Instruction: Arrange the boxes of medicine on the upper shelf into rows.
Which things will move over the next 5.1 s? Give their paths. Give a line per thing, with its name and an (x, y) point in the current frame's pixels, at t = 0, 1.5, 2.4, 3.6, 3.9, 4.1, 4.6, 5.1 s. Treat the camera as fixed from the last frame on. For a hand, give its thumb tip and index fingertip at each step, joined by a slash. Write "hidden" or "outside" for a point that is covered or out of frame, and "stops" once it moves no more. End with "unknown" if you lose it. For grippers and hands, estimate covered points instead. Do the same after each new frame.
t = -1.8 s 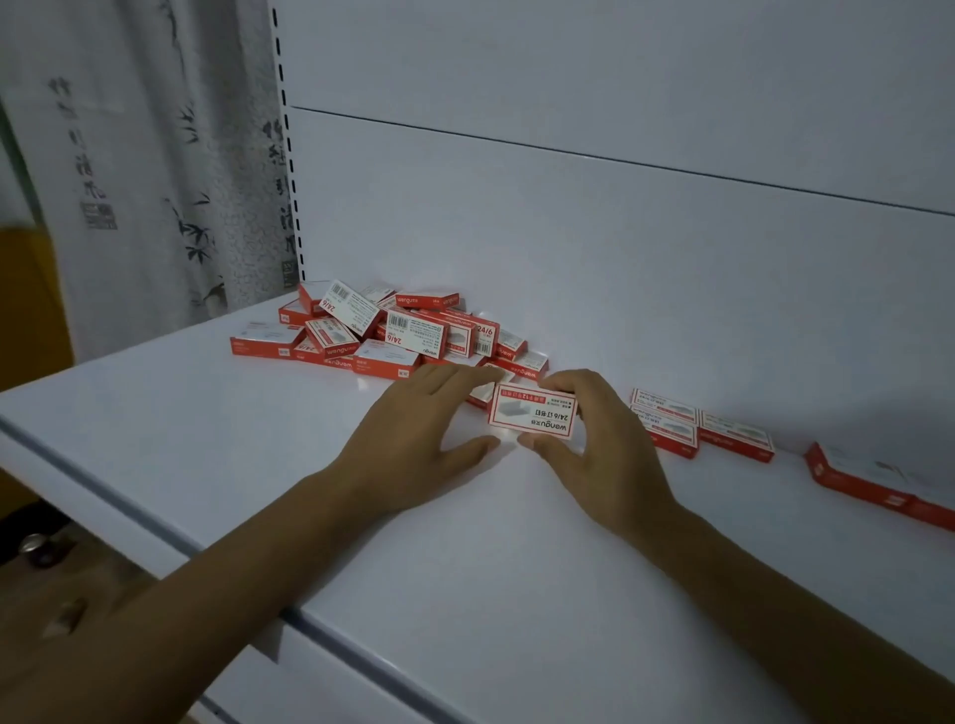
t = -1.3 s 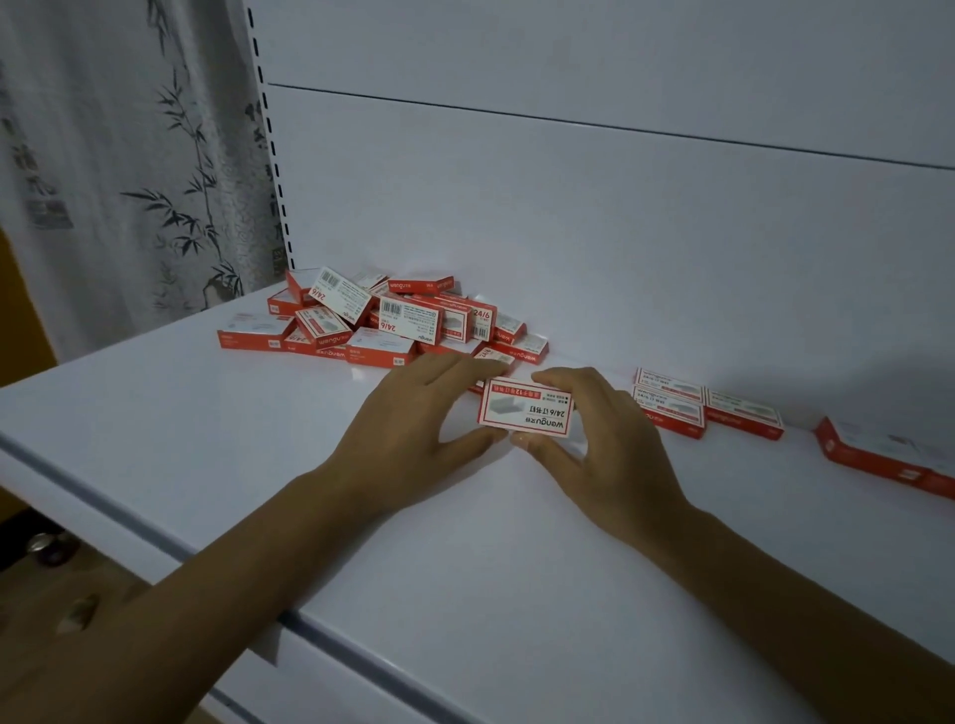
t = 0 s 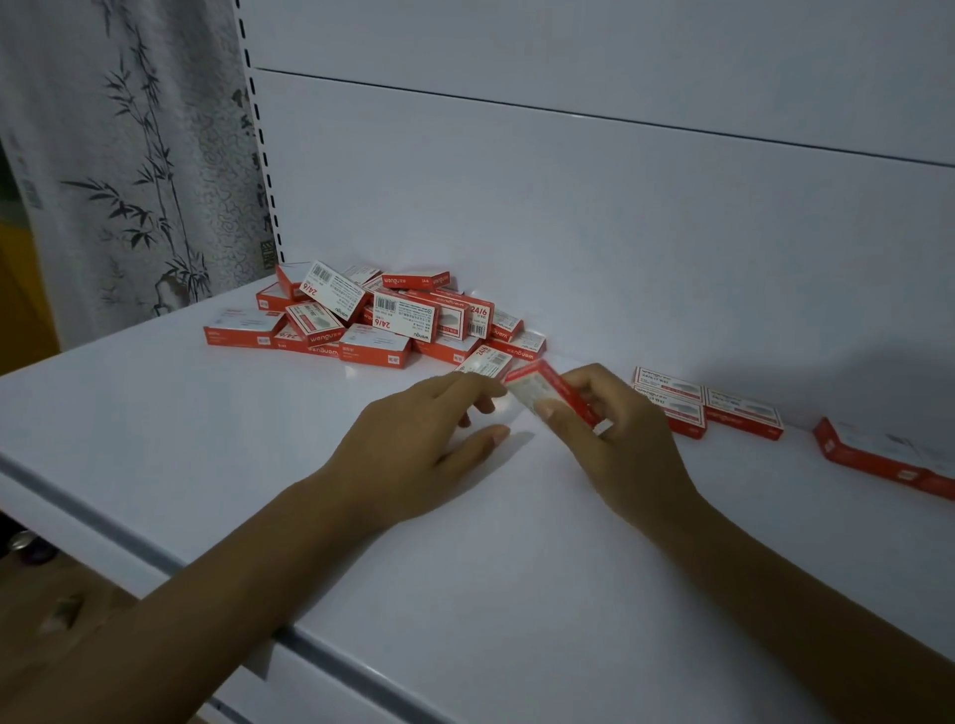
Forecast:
small red and white printed box: (552, 394) (710, 461) (753, 458) (755, 434) (746, 433) stops
left hand: (507, 429)/(512, 384) (695, 500)/(708, 395) (751, 497)/(720, 421) (737, 504)/(712, 452) (741, 493)/(713, 451) (759, 516)/(719, 455) (456, 434)/(472, 411) (406, 387)/(439, 360)
right hand: (540, 393)/(547, 386) (697, 493)/(719, 422) (772, 506)/(758, 445) (766, 507)/(737, 445) (746, 491)/(738, 449) (748, 468)/(746, 436) (476, 374)/(491, 340) (459, 388)/(483, 362)

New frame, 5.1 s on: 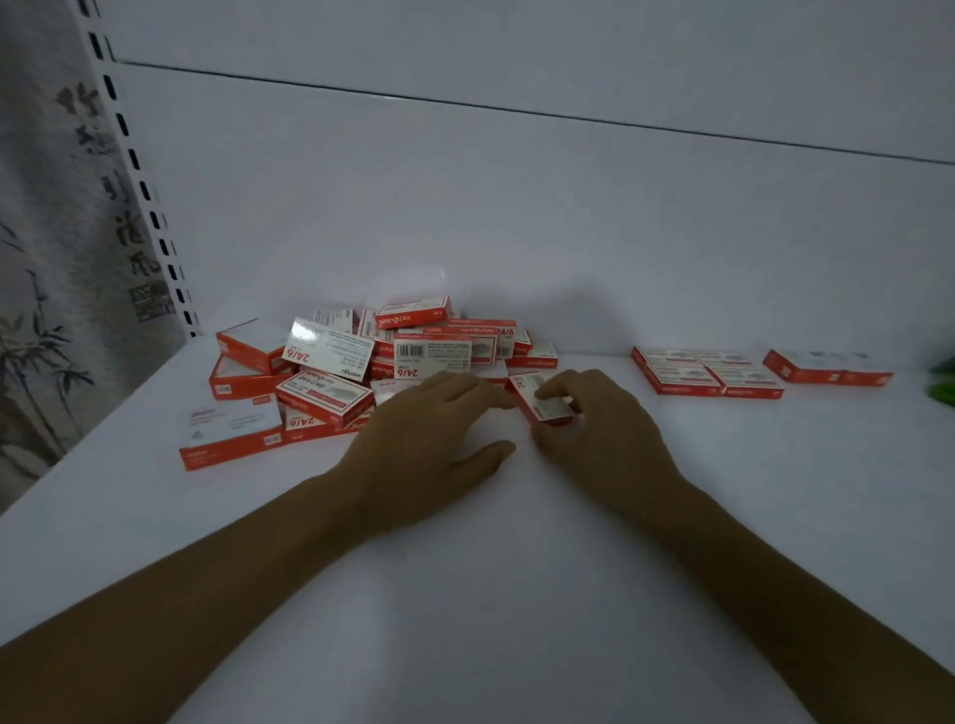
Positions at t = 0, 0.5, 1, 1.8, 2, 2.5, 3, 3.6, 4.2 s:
small red and white printed box: (542, 399) (569, 390) (528, 399) (505, 370) (513, 380) (488, 388) (495, 383) (537, 358) (749, 373)
left hand: (511, 443)/(513, 402) (516, 457)/(523, 407) (515, 428)/(514, 360) (479, 357)/(527, 372) (486, 368)/(521, 389) (473, 341)/(510, 366) (444, 349)/(524, 371) (496, 305)/(562, 309) (715, 333)/(722, 352)
right hand: (532, 423)/(539, 389) (609, 371)/(585, 376) (552, 366)/(529, 376) (486, 399)/(473, 355) (479, 415)/(478, 357) (460, 420)/(479, 362) (494, 410)/(508, 351) (540, 392)/(547, 327) (768, 401)/(763, 345)

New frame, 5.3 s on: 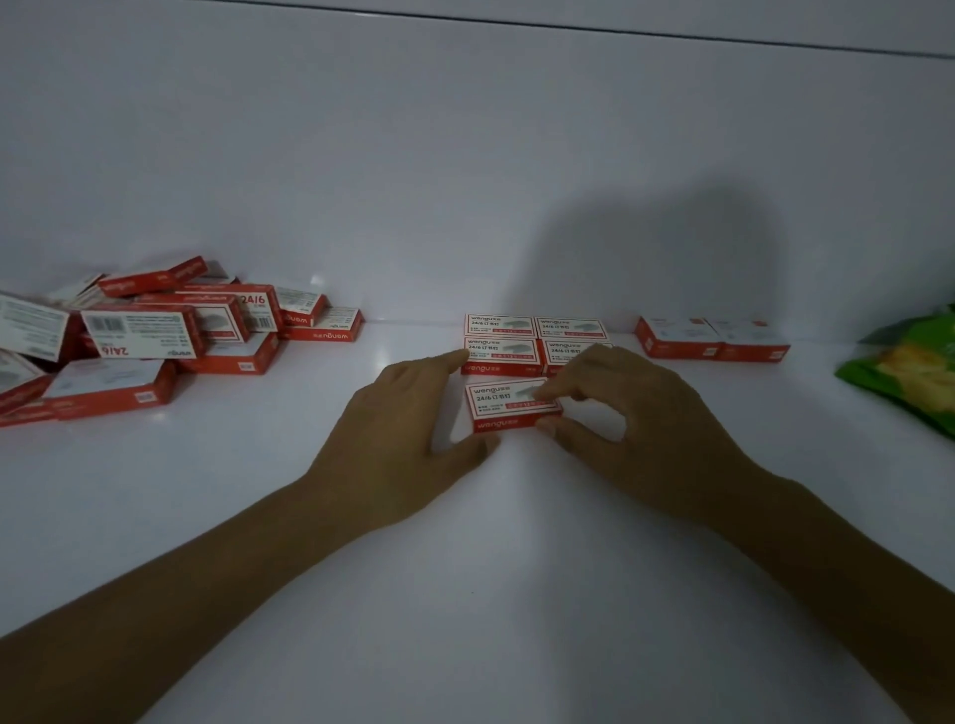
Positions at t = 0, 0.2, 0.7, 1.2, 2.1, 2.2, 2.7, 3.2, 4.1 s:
small red and white printed box: (512, 402) (502, 402) (496, 387) (498, 385) (501, 387) stops
plain white box with red sides: (110, 385) (110, 385) (110, 385) (110, 385) (110, 385) (110, 385) (110, 385) (110, 385) (183, 421)
left hand: (504, 430)/(482, 342) (502, 435)/(487, 354) (497, 431)/(482, 358) (495, 432)/(480, 356) (491, 410)/(494, 359) (491, 416)/(490, 366) (484, 443)/(477, 343) (134, 489)/(170, 370) (25, 458)/(88, 379)
right hand: (541, 419)/(534, 391) (525, 440)/(510, 401) (506, 442)/(502, 389) (504, 435)/(508, 398) (528, 415)/(536, 367) (528, 416)/(536, 368) (490, 407)/(507, 335) (183, 392)/(196, 308) (62, 456)/(116, 365)

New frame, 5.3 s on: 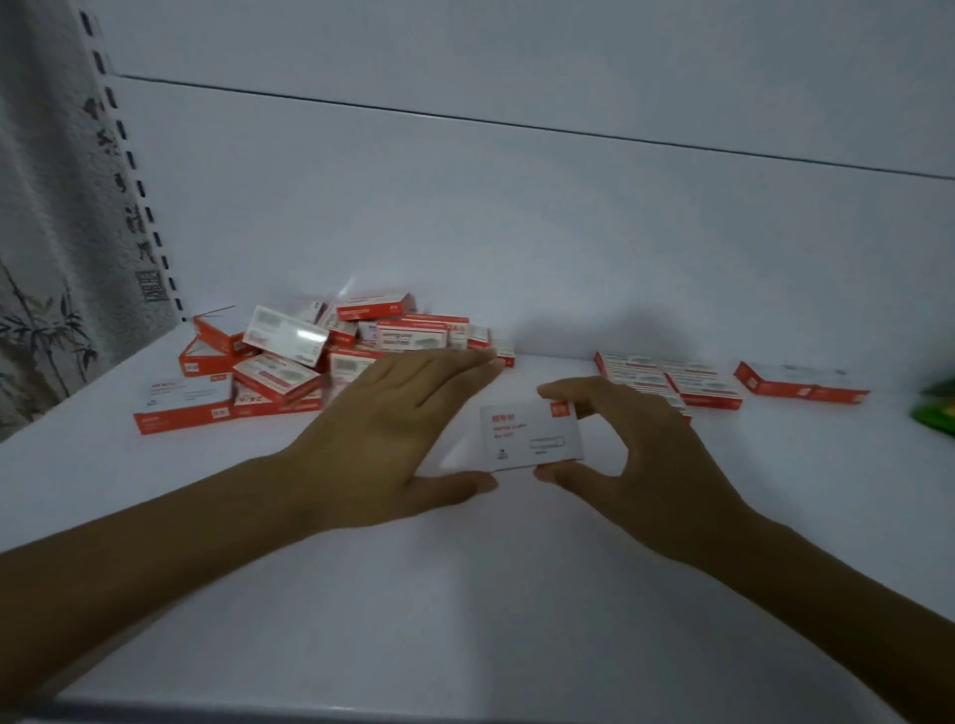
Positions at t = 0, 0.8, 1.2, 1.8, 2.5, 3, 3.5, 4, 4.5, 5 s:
plain white box with red sides: (531, 434) (850, 426) (850, 433) (824, 404) (824, 407) (838, 401) stops
small red and white printed box: (352, 367) (352, 367) (352, 367) (352, 367) (352, 367) (352, 367) (352, 367) (352, 367) (390, 402) (387, 399)
left hand: (494, 474)/(492, 361) (947, 488)/(897, 382) (904, 466)/(858, 376) (895, 467)/(828, 393) (887, 462)/(836, 385) (910, 453)/(868, 370) (552, 455)/(530, 359) (356, 435)/(354, 358) (354, 439)/(360, 390) (344, 434)/(352, 378)
right hand: (529, 470)/(535, 392) (887, 454)/(876, 401) (916, 474)/(862, 443) (914, 458)/(821, 408) (911, 455)/(831, 406) (928, 443)/(867, 385) (560, 443)/(541, 373) (361, 425)/(374, 387) (380, 417)/(386, 381) (379, 421)/(391, 368)

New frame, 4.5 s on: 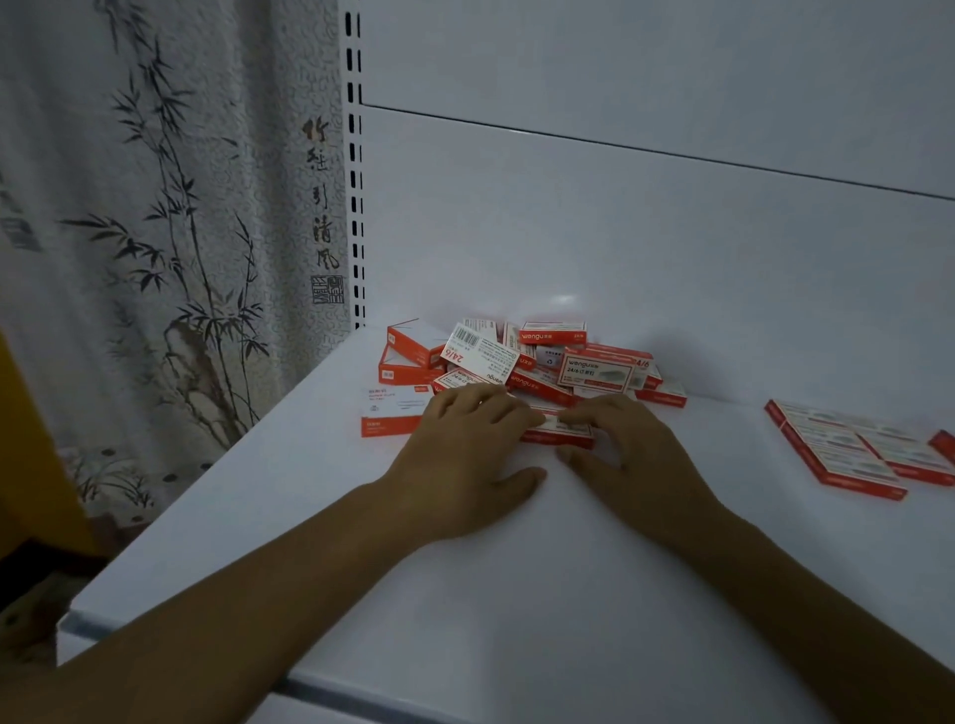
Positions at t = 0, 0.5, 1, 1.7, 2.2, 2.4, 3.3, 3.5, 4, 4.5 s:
small red and white printed box: (555, 428) (554, 426) (548, 414) (701, 401) outside outside (934, 486) stops
left hand: (545, 466)/(538, 416) (540, 461)/(535, 403) (542, 437)/(529, 370) (727, 433)/(723, 398) outside outside outside/(894, 477) outside/(897, 484) outside/(901, 479) outside/(906, 479)
right hand: (556, 444)/(557, 409) (555, 449)/(566, 397) (550, 441)/(559, 386) (731, 379)/(726, 352) outside outside outside/(939, 450) outside outside (944, 503)/(929, 452)

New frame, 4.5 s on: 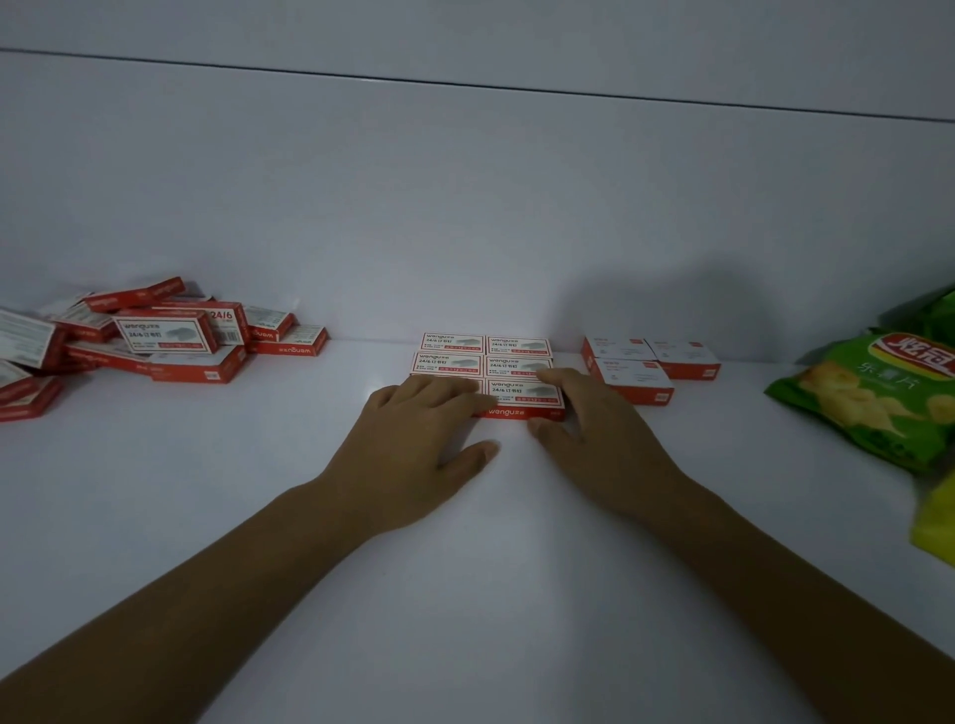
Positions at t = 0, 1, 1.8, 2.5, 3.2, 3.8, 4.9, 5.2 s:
small red and white printed box: (13, 381) (13, 381) (13, 381) (54, 392) (27, 371) outside (466, 433) (460, 440)
left hand: (494, 439)/(494, 394) (489, 427)/(455, 350) outside outside outside outside (456, 462)/(451, 344) (443, 460)/(431, 356)
right hand: (527, 412)/(533, 362) (508, 406)/(534, 345) outside/(1, 358) outside/(18, 364) outside outside (449, 460)/(459, 391) (461, 470)/(470, 398)

